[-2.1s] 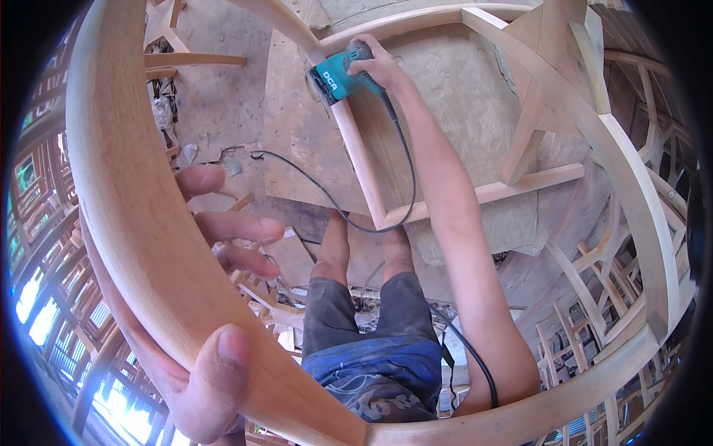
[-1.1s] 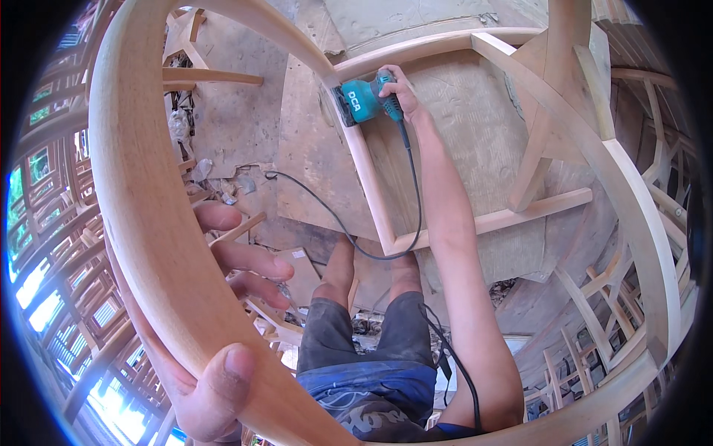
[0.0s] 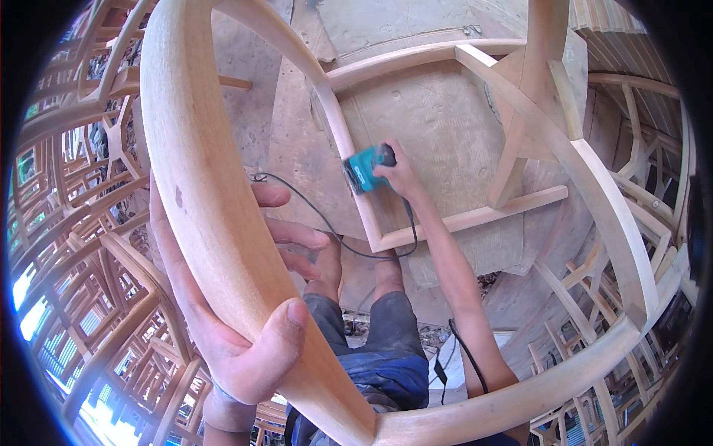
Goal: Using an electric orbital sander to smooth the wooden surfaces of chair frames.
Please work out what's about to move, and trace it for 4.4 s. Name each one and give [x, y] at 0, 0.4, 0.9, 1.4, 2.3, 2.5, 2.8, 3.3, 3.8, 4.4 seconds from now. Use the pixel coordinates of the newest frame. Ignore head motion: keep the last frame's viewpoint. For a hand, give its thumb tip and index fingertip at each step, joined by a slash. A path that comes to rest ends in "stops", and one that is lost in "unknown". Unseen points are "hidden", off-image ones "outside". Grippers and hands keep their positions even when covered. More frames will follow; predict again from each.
teal electric sander: [368, 168] [347, 142] [319, 117] [334, 169] [356, 252] [381, 286] [398, 320] [416, 315] [479, 260] [495, 245]
wooden chair frame: [533, 105] [532, 111] [525, 103] [523, 99] [520, 84] [515, 61] [527, 92] [516, 92] stops
left hand: [305, 307]/[199, 166] [315, 312]/[207, 158] [303, 318]/[211, 170] [291, 304]/[183, 142] [340, 302]/[212, 123] [340, 290]/[225, 127] [313, 277]/[189, 138] [319, 442]/[345, 444] [185, 313]/[163, 276] unknown
right hand: [375, 167]/[380, 141] [349, 144]/[357, 116] [323, 130]/[326, 106] [352, 230]/[352, 202] [374, 259]/[390, 235] [389, 292]/[411, 267] [404, 317]/[433, 306] [420, 295]/[445, 287] [465, 251]/[487, 248] [478, 240]/[501, 239]

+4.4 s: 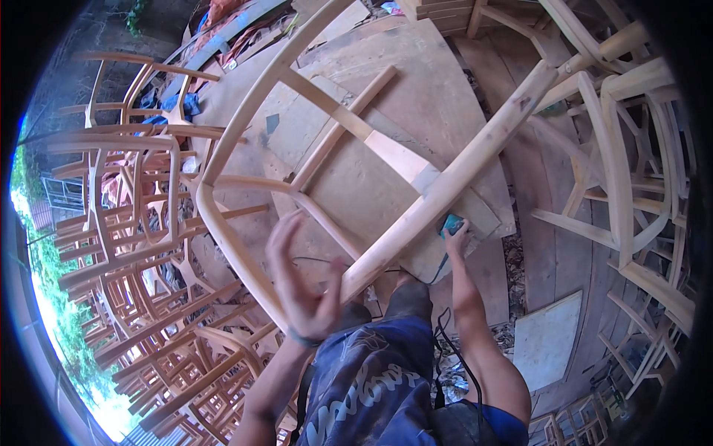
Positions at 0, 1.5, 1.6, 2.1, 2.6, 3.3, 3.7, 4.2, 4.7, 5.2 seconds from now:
teal electric sander: [451, 225] [455, 229] [455, 229] [455, 229] [455, 229] [458, 244] [425, 312] [352, 284] [320, 221] [299, 215]
wooden chair frame: [365, 134] [288, 103] [285, 101] [287, 144] [328, 150] [334, 160] [311, 163] [311, 163] [298, 168] [297, 174]
left hand: [337, 260]/[299, 216] [156, 271]/[141, 234] [188, 278]/[169, 255] [311, 317]/[298, 313] [404, 319]/[389, 316] [422, 326]/[409, 314] [343, 301]/[336, 277] [210, 233]/[202, 212] [214, 241]/[212, 212] [212, 246]/[213, 214]
right hand: [448, 230]/[467, 219] [515, 122]/[514, 117] [506, 86]/[507, 79] [426, 4]/[426, 2] [472, 152]/[488, 145] [456, 246]/[472, 230] [440, 306]/[457, 289] [364, 294]/[371, 278] [329, 237]/[324, 218] [308, 218]/[313, 206]

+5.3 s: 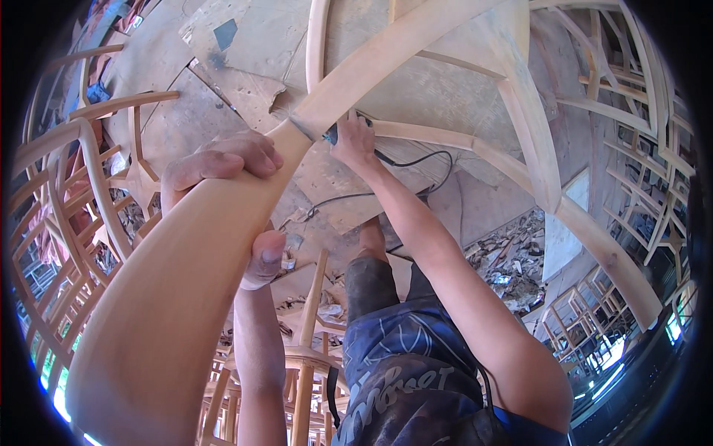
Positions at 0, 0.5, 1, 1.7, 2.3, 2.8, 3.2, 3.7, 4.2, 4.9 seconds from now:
teal electric sander: [335, 133] [424, 144] [369, 129] [460, 143] [465, 149] [463, 140] [464, 137] [399, 153] [341, 124] [340, 132]
wooden chair frame: [485, 13] [478, 20] [486, 36] [492, 22] [493, 22] [497, 19] [499, 19] [487, 7] [481, 7] [485, 12]
left hand: [283, 273]/[223, 159] [281, 266]/[211, 164] [220, 272]/[192, 162] [176, 267]/[165, 177] [187, 256]/[177, 166] [190, 259]/[182, 169] [213, 261]/[187, 166] [255, 269]/[198, 172] [266, 266]/[205, 170] [275, 271]/[222, 164]
right hand: [334, 138]/[341, 118] [425, 159]/[434, 139] [360, 142]/[366, 122] [450, 149]/[475, 140] [453, 152]/[474, 149] [452, 146]/[475, 143] [459, 138]/[480, 137] [383, 156]/[414, 160] [319, 129]/[358, 122] [313, 138]/[349, 126]

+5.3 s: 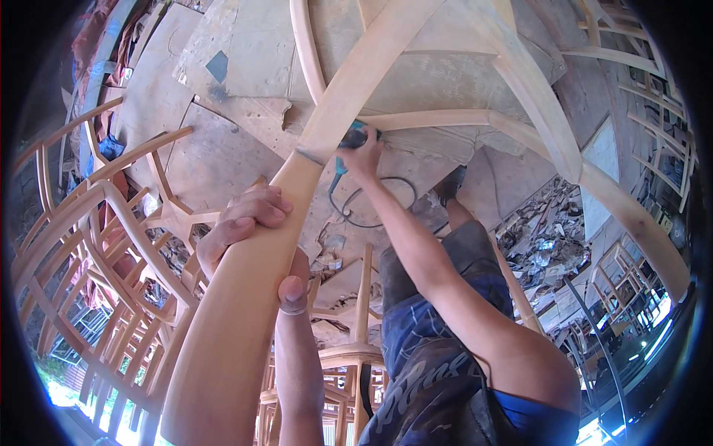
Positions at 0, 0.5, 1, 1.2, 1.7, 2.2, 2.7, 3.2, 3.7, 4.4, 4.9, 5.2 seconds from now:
teal electric sander: [353, 137] [355, 126] [354, 133] [362, 125] [353, 160] [428, 141] [362, 145] [453, 131] [475, 127] [471, 129] [473, 133] [440, 134]
wooden chair frame: [448, 11] [434, 11] [449, 15] [434, 17] [456, 5] [445, 39] [485, 49] [398, 31] [375, 24] [400, 32] [472, 28] [458, 41]
left hand: [303, 306]/[241, 222] [300, 302]/[232, 227] [296, 301]/[232, 216] [298, 303]/[228, 222] [291, 298]/[226, 225] [293, 307]/[213, 221] [217, 276]/[201, 192] [180, 291]/[173, 216] [175, 303]/[171, 228] [199, 310]/[187, 225] [236, 304]/[213, 203] [240, 288]/[214, 202]
right hand: [335, 146]/[361, 126] [338, 134]/[358, 113] [337, 144]/[362, 125] [349, 109]/[360, 95] [347, 172]/[362, 147] [432, 167]/[423, 138] [369, 165]/[353, 138] [452, 144]/[460, 123] [463, 132]/[488, 113] [463, 134]/[482, 114] [471, 136]/[486, 114] [444, 150]/[439, 121]

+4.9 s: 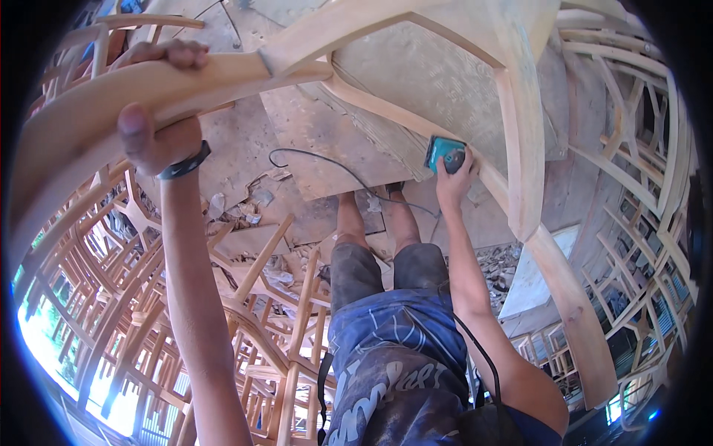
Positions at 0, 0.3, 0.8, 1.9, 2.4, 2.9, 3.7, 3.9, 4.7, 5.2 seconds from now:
teal electric sander: [447, 155] [415, 138] [328, 99] [330, 86] [349, 89] [334, 87] [337, 89] [359, 94] [358, 87] [352, 86]
wooden chair frame: [496, 13] outside outside outside outside outside outside outside outside outside
left hand: [112, 146]/[159, 44] [125, 133]/[161, 47] [137, 122]/[177, 27] [135, 152]/[165, 42] [156, 131]/[168, 39] [167, 131]/[176, 37] [162, 130]/[165, 40] [145, 179]/[154, 56] [139, 208]/[145, 56] [141, 199]/[145, 58]
right hand: [443, 157]/[469, 145] [409, 155]/[421, 126] [321, 118]/[325, 88] [330, 98]/[338, 72] [350, 97]/[358, 73] [337, 97]/[351, 71] [344, 96]/[351, 72] [356, 98]/[362, 69] [357, 84]/[357, 56] [353, 82]/[356, 55]

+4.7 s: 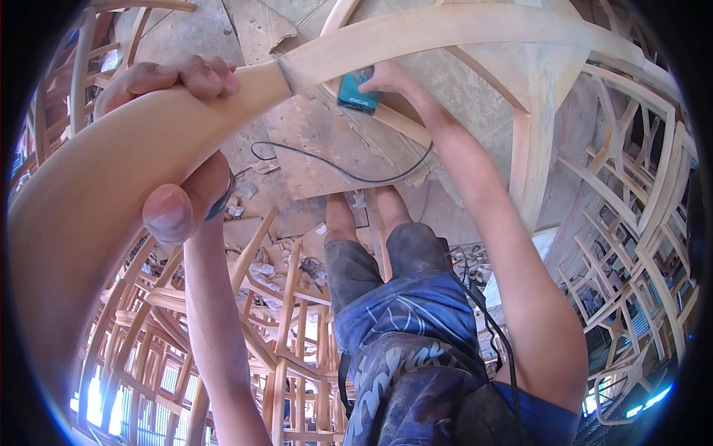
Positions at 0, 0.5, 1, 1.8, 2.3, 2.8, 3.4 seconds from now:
teal electric sander: [359, 89] [352, 88] [361, 92] [367, 108] [371, 119] [328, 117] [382, 134]
wooden chair frame: [535, 45] [527, 48] [516, 41] [506, 14] [481, 10] [189, 71] [218, 86]
left hand: [171, 278]/[154, 71] [172, 268]/[154, 75] [169, 261]/[153, 76] [214, 184]/[185, 51] [284, 166]/[270, 60] [184, 238]/[275, 65] [144, 213]/[290, 65]
right hand: [358, 87]/[360, 56] [354, 84]/[358, 56] [359, 87]/[360, 66] [368, 120]/[374, 89] [369, 128]/[375, 98] [320, 118]/[330, 99] [377, 150]/[385, 132]

